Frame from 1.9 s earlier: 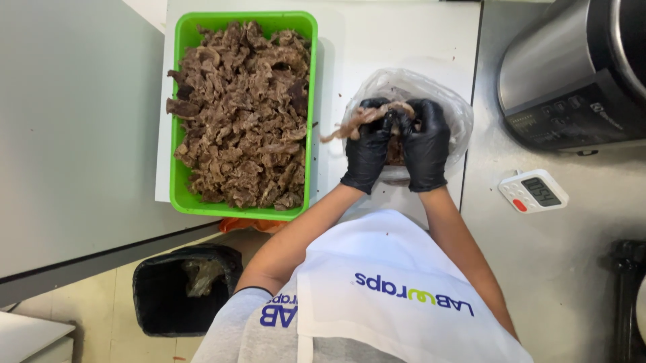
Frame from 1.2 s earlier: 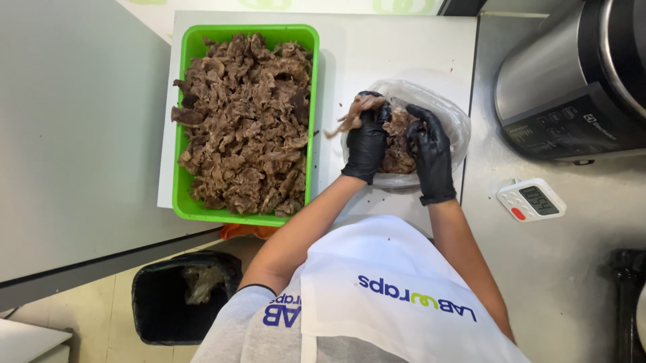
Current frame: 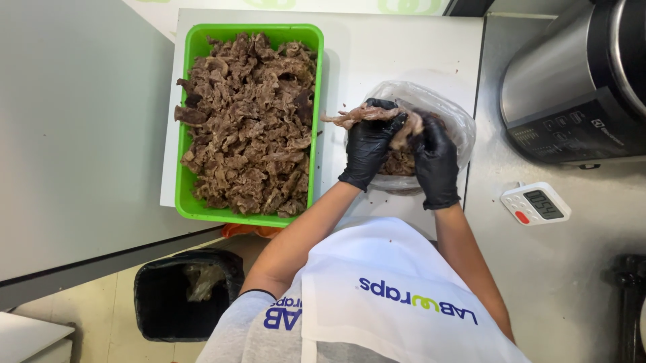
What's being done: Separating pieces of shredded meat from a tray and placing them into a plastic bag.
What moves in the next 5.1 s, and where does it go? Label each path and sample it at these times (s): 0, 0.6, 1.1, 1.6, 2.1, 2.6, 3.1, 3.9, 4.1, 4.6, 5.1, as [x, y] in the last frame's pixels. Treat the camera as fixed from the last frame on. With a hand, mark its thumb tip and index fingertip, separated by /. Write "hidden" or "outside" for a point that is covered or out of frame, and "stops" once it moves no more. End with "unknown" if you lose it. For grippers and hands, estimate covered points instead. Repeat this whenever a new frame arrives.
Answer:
long fatty strip of meat: [378, 116] [389, 111] [381, 114] [369, 114] [358, 109] [218, 147] [176, 314] hidden hidden hidden hidden
left hand: [397, 121]/[392, 106] [388, 110]/[397, 109] [397, 115]/[397, 108] [395, 121]/[394, 115] [372, 104]/[376, 96] [183, 134]/[212, 126] [172, 291]/[173, 289] [177, 183]/[180, 176] [183, 116]/[186, 108] [207, 125]/[211, 117] [279, 127]/[268, 101]
right hand: [414, 128]/[414, 115] [415, 125]/[424, 114] [414, 145]/[417, 143] [409, 121]/[408, 120] [401, 146]/[408, 153] [412, 130]/[403, 130] [405, 129]/[401, 122] [396, 163]/[394, 156] [391, 168]/[389, 164] [400, 168]/[395, 161] [387, 156]/[388, 136]

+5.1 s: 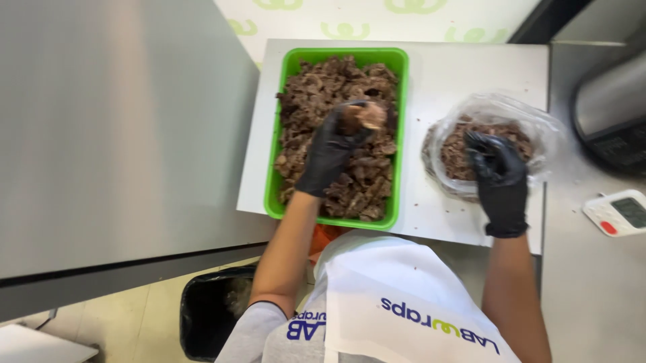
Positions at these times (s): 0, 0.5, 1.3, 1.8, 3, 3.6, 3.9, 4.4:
small brown chunk of meat: [363, 117] [487, 131] [481, 137] [497, 132] [465, 125] [478, 135] hidden hidden
left hand: [369, 130]/[364, 106] [490, 145]/[482, 122] [495, 144]/[485, 139] [497, 133]/[491, 125] [487, 128]/[481, 123] [487, 132]/[492, 123] [476, 155]/[471, 141] [463, 146]/[464, 120]
right hand: [474, 157]/[477, 137] [502, 137]/[508, 122] [503, 141]/[512, 133] [516, 133]/[528, 122] [508, 138]/[523, 132] [514, 147]/[503, 133] [500, 161]/[501, 158] [480, 136]/[486, 113]

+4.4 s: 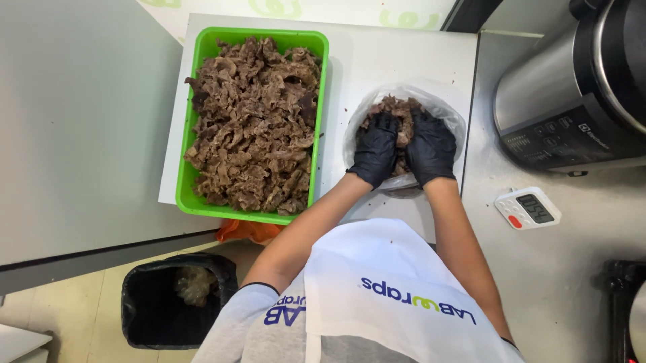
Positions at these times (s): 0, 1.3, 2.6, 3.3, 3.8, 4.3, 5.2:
left hand: [396, 142]/[397, 115] [392, 128]/[399, 120] [405, 141]/[408, 127] [407, 126]/[403, 118] [420, 136]/[413, 114] [399, 146]/[395, 131] [397, 137]/[399, 124]
right hand: [409, 132]/[416, 109] [429, 136]/[423, 130] [419, 143]/[425, 133] [424, 138]/[428, 130] [411, 140]/[421, 130] [422, 142]/[427, 139] [401, 146]/[406, 148]

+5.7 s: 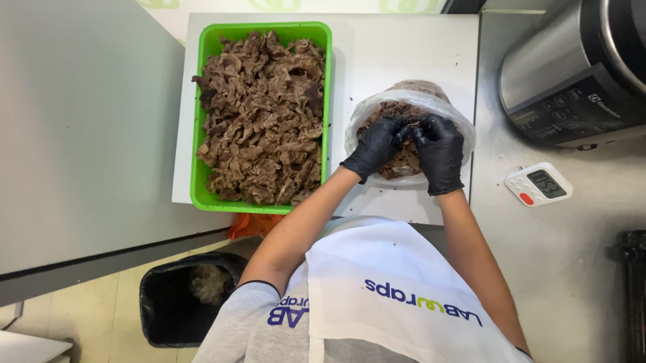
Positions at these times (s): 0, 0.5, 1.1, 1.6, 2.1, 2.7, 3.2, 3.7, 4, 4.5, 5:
left hand: [411, 130]/[412, 124] [399, 118]/[402, 111] [415, 123]/[407, 114] [422, 127]/[422, 116] [414, 117]/[412, 114] [419, 130]/[415, 118] [412, 129]/[419, 116] [425, 136]/[420, 125] [401, 121]/[404, 115] [392, 136]/[394, 122] [430, 129]/[423, 117]
right hand: [412, 127]/[418, 122] [433, 129]/[432, 118] [428, 120]/[432, 115] [430, 129]/[435, 123] [430, 134]/[432, 130] [413, 131]/[420, 120] [434, 123]/[438, 117] [421, 127]/[430, 121] [439, 132]/[439, 127] [453, 157]/[459, 148] [433, 173]/[438, 169]

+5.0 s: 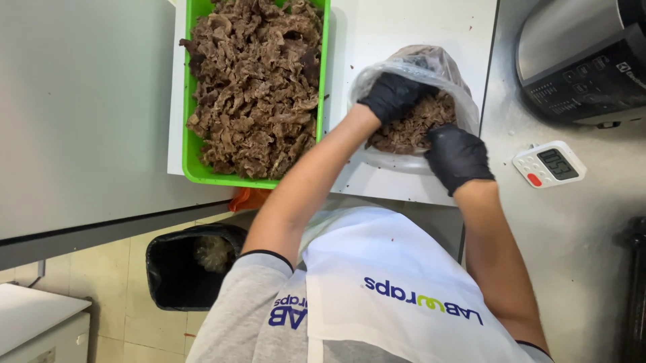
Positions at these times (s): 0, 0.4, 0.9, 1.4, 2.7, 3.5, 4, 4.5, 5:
left hand: [431, 99]/[424, 86] [394, 96]/[399, 91] [414, 129]/[418, 123] [225, 44]/[236, 25] [423, 115]/[419, 101] [409, 112]/[407, 95] [400, 101]/[393, 94] [416, 113]/[413, 101] [403, 130]/[396, 122]
right hand: [431, 147]/[436, 143] [456, 138]/[460, 145] [461, 110]/[458, 103] [490, 123]/[487, 105] [428, 117]/[436, 107] [420, 105]/[425, 96] [435, 101]/[443, 105] [428, 98]/[435, 100] [426, 122]/[422, 112]

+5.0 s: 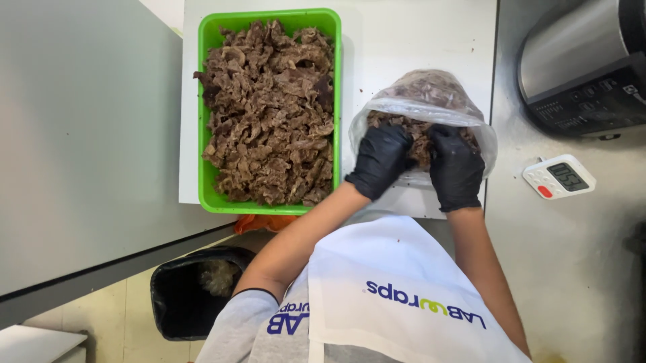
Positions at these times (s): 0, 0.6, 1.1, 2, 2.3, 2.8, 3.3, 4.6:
broad flat slice of meat: hidden hidden hidden [299, 53] [302, 57] [252, 56] [424, 125] [425, 133]
left hand: [414, 150]/[406, 143] [419, 139]/[421, 126] [418, 105]/[419, 95] [288, 82]/[290, 78] [291, 66]/[291, 62] [241, 54]/[251, 44] [422, 128]/[418, 106] [414, 126]/[415, 110]
right hand: [436, 142]/[432, 133] [423, 138]/[424, 129] [452, 108]/[450, 103] [482, 129]/[463, 130] [488, 141]/[471, 138] [439, 138]/[426, 128] [430, 127]/[438, 122] [456, 124]/[446, 106]

